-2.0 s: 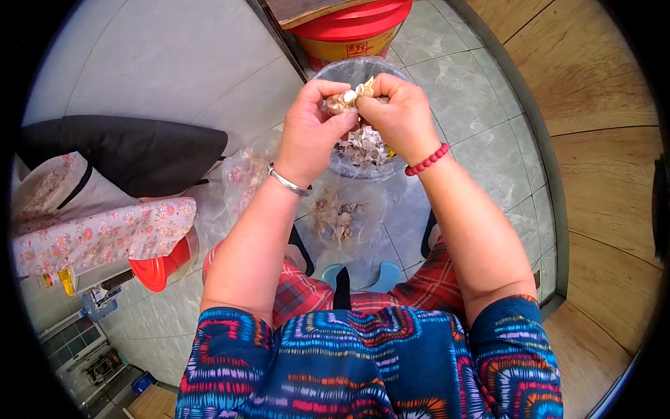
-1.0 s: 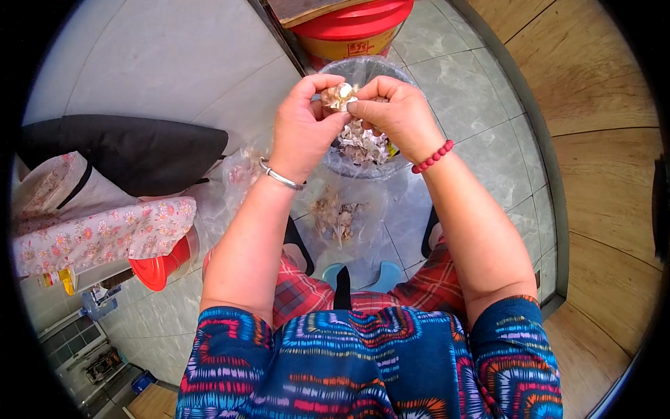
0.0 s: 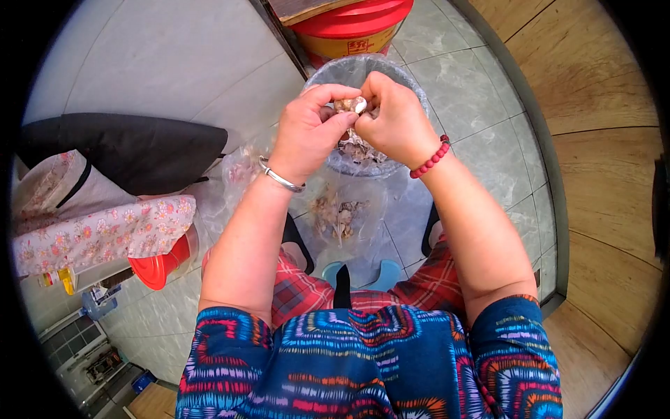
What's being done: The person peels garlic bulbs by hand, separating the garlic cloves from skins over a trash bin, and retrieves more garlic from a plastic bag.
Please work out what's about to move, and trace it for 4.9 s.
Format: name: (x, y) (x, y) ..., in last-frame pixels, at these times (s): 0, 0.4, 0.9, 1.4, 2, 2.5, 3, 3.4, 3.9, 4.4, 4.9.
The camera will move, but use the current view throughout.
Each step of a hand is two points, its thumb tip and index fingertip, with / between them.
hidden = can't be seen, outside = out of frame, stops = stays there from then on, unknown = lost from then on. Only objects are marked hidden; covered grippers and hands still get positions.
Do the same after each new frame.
small yellowish garlic bulb: (349, 106) (340, 98) (341, 98) (340, 108) (319, 103) (319, 104) (331, 110) (322, 107) (317, 104) (311, 101) (320, 107)
brownish papery garlic bulb: hidden (388, 116) hidden hidden (383, 117) (377, 124) (380, 124) (381, 123) (376, 126) stops
yellowish garlic clove: hidden hidden hidden hidden (365, 96) (349, 101) (346, 105) (347, 100) (355, 107) (345, 90) (350, 88)
left hand: (353, 115)/(357, 99) (329, 95)/(347, 84) (342, 103)/(347, 92) (349, 116)/(354, 100) (328, 110)/(331, 88) (346, 100)/(341, 96) (350, 107)/(347, 105) (351, 104)/(347, 98) (349, 112)/(350, 109) (338, 95)/(336, 88) (341, 95)/(337, 92)
right hand: (356, 115)/(367, 105) (371, 93)/(367, 94) (350, 99)/(351, 93) (352, 98)/(350, 100) (369, 84)/(366, 93) (355, 98)/(350, 98) (353, 102)/(355, 104) (360, 97)/(352, 98) (361, 105)/(361, 109) (355, 93)/(357, 103) (351, 96)/(356, 105)

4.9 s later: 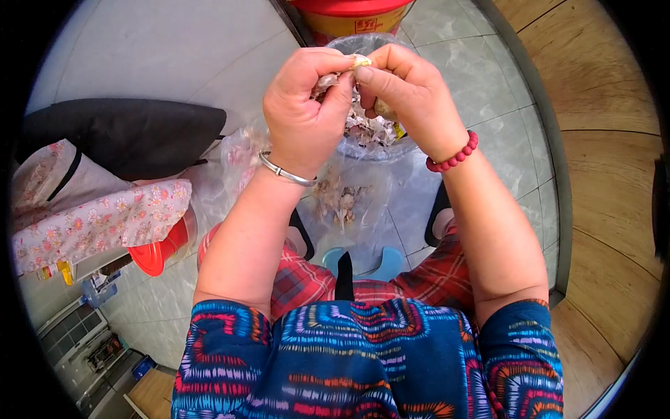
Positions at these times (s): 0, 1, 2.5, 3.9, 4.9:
small yellowish garlic bulb: (326, 84) (324, 84) (347, 84) (352, 83) (345, 76)
left hand: (349, 70)/(345, 67) (355, 73)/(347, 70) (355, 93)/(359, 75) (347, 79)/(364, 67) (346, 78)/(345, 64)

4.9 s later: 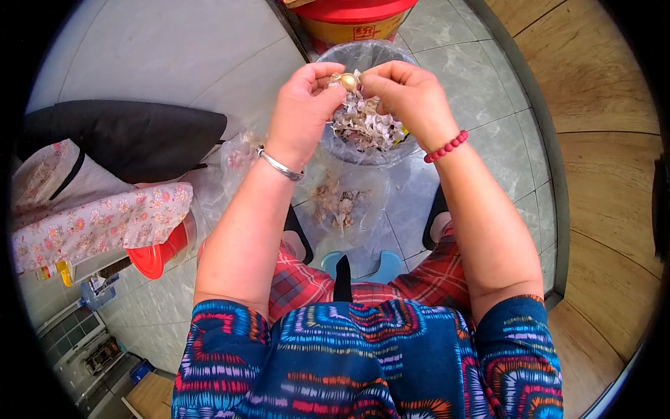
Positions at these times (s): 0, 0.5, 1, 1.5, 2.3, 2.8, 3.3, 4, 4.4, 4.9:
left hand: (345, 85)/(345, 71) (340, 80)/(355, 81) (352, 87)/(356, 76) (344, 77)/(349, 90) (341, 72)/(349, 72) (353, 77)/(360, 73) (354, 100)/(352, 92) (359, 92)/(361, 81) (354, 85)/(359, 77) (337, 82)/(348, 62)
right hand: (367, 79)/(366, 85) (370, 86)/(375, 88) (355, 88)/(366, 98) (357, 86)/(363, 102) (360, 85)/(363, 95) (381, 89)/(390, 92) (363, 95)/(365, 88) (369, 77)/(368, 87) (367, 74)/(366, 85) (383, 66)/(384, 80)

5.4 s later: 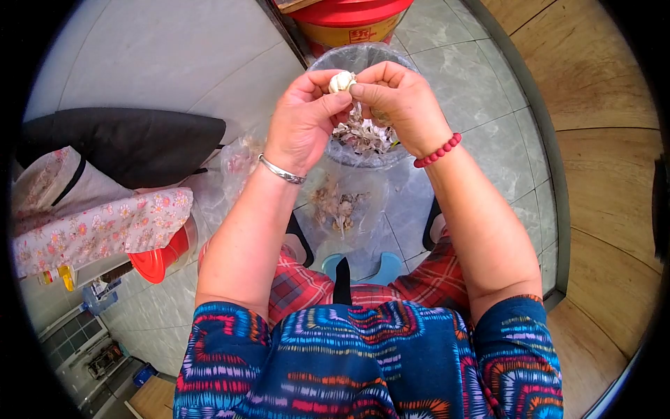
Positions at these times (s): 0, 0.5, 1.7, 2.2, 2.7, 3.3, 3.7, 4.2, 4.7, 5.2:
brownish papery garlic bulb: (380, 113) (386, 112) hidden (377, 114) (393, 105) (380, 93) (349, 88) (349, 90) (349, 96) (353, 96)
left hand: (341, 93)/(342, 75) (328, 79)/(337, 74) (352, 94)/(348, 89) (341, 87)/(348, 91) (342, 85)/(343, 80) (364, 101)/(357, 73) (356, 99)/(347, 78) (355, 102)/(348, 83) (355, 111)/(347, 91) (366, 113)/(354, 98)
right hand: (353, 88)/(358, 85) (365, 84)/(362, 76) (353, 87)/(356, 82) (362, 79)/(360, 84) (383, 71)/(377, 73) (398, 64)/(371, 69) (385, 59)/(359, 73) (361, 88)/(362, 85) (363, 96)/(366, 95) (369, 89)/(370, 90)

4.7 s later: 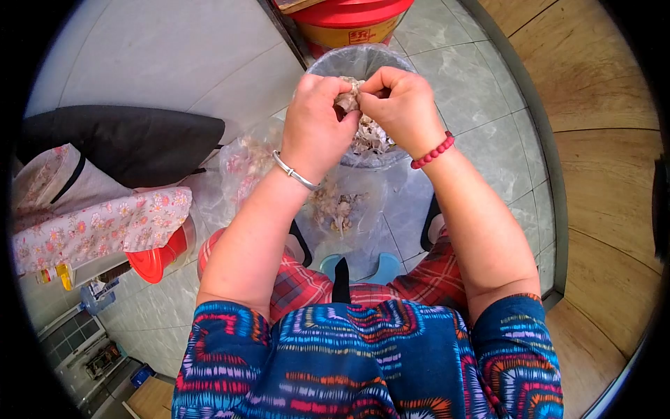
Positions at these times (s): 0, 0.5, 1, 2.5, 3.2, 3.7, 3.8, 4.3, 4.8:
right hand: (363, 97)/(366, 96) (369, 90)/(370, 91) (351, 97)/(354, 90) (359, 105)/(366, 95) (356, 86)/(356, 77) (357, 102)/(361, 99) (359, 100)/(363, 98) (365, 79)/(362, 68) (356, 101)/(354, 94)

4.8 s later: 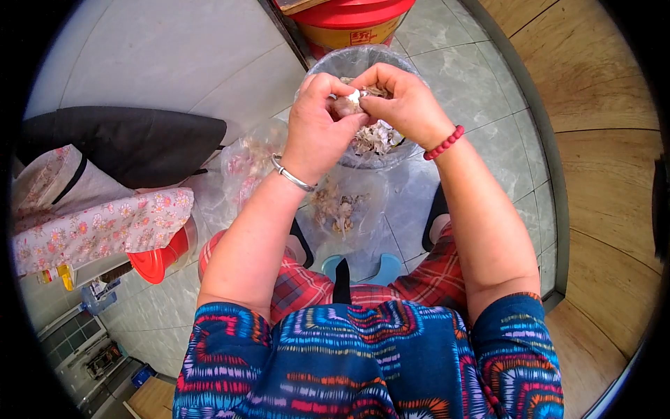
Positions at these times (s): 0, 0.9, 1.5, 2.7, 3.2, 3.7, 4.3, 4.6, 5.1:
brownish papery garlic bulb: (349, 103) (341, 87) (341, 91) (337, 100) (329, 97) (333, 86) (341, 89) (346, 92) (342, 87)
left hand: (360, 115)/(350, 93) (345, 97)/(338, 71) (347, 101)/(345, 73) (345, 106)/(337, 90) (338, 107)/(323, 91) (324, 82)/(333, 70) (349, 94)/(333, 75) (345, 95)/(338, 80) (329, 86)/(344, 77)
right hand: (357, 102)/(356, 96) (380, 89)/(372, 82) (356, 97)/(360, 92) (353, 104)/(359, 104) (347, 107)/(354, 108) (358, 92)/(358, 82) (359, 91)/(365, 91) (366, 92)/(371, 93) (365, 88)/(368, 93)

